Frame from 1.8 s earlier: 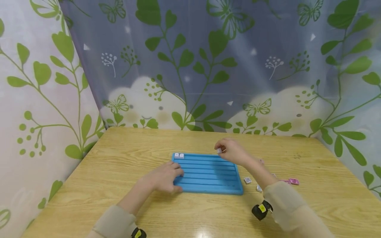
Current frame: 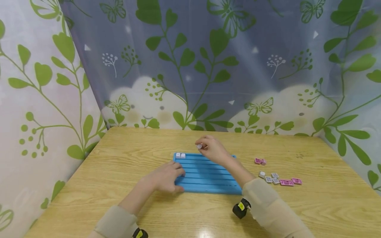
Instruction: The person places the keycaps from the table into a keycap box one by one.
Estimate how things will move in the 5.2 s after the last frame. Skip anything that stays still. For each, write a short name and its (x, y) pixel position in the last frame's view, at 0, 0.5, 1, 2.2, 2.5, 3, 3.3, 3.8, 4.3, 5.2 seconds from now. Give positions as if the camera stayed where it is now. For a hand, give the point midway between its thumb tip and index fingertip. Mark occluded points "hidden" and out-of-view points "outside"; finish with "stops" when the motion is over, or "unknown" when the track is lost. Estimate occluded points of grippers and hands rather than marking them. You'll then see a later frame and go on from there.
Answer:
white keycap: (199, 146) (196, 149) (194, 150) (194, 152) (192, 152) (189, 154) stops
right hand: (197, 146) (195, 148) (192, 149) (191, 151) (190, 151) (188, 152) stops

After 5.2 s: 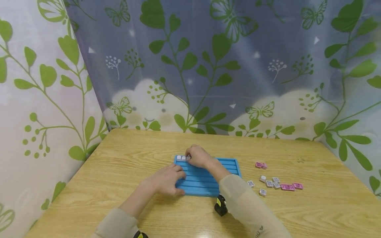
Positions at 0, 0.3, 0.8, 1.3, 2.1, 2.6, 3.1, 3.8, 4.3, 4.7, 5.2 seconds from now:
white keycap: (263, 178) (263, 178) (263, 178) (263, 178) (260, 173) (259, 169) (252, 164) (241, 163) (229, 159) (217, 158) (207, 156)
right hand: (187, 156) (193, 156) (218, 157) (241, 164) (257, 176) (253, 167) (244, 163) (236, 161) (225, 157) (215, 156) (205, 155)

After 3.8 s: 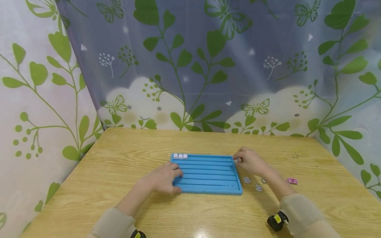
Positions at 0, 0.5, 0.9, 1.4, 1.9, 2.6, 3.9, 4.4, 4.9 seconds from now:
white keycap: (237, 160) (225, 156) (214, 155) (204, 154) (199, 154) (193, 155) (189, 156) stops
right hand: (232, 158) (222, 155) (211, 154) (202, 153) (198, 152) (192, 153) (189, 155) (188, 155) (200, 154)

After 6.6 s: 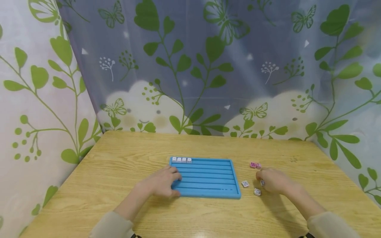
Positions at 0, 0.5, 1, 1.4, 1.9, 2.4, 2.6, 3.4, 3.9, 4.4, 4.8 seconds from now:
white keycap: (263, 182) (263, 181) (260, 178) (255, 174) (245, 169) (239, 168) (235, 166) (216, 160) (208, 157) (203, 156) (198, 157)
right hand: (258, 179) (258, 178) (256, 176) (250, 172) (239, 167) (234, 166) (231, 164) (213, 158) (205, 155) (200, 154) (196, 155)

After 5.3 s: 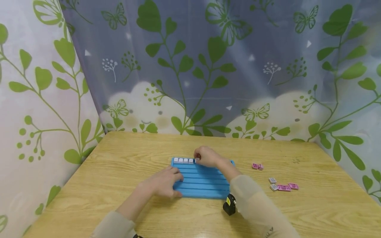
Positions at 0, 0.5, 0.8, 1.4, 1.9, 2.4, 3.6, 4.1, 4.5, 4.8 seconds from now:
white keycap: (272, 180) (272, 180) (272, 180) (272, 180) (272, 180) (272, 180) (272, 180) (272, 180) (271, 177) (270, 173)
right hand: (195, 158) (194, 158) (194, 158) (194, 159) (193, 159) (195, 158) (261, 170) (264, 177) (264, 176) (263, 172)

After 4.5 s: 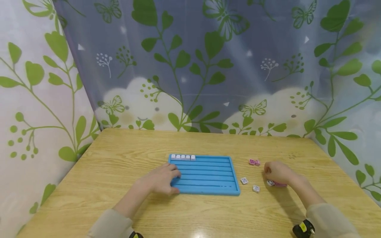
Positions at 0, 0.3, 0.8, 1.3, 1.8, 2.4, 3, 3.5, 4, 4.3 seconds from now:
white keycap: (268, 173) (267, 169) (260, 166) (251, 162) (242, 159) (228, 159) (221, 158) (216, 157) (207, 155) (201, 154)
right hand: (261, 172) (260, 168) (254, 165) (247, 161) (237, 157) (224, 158) (218, 157) (213, 157) (205, 154) (200, 153)

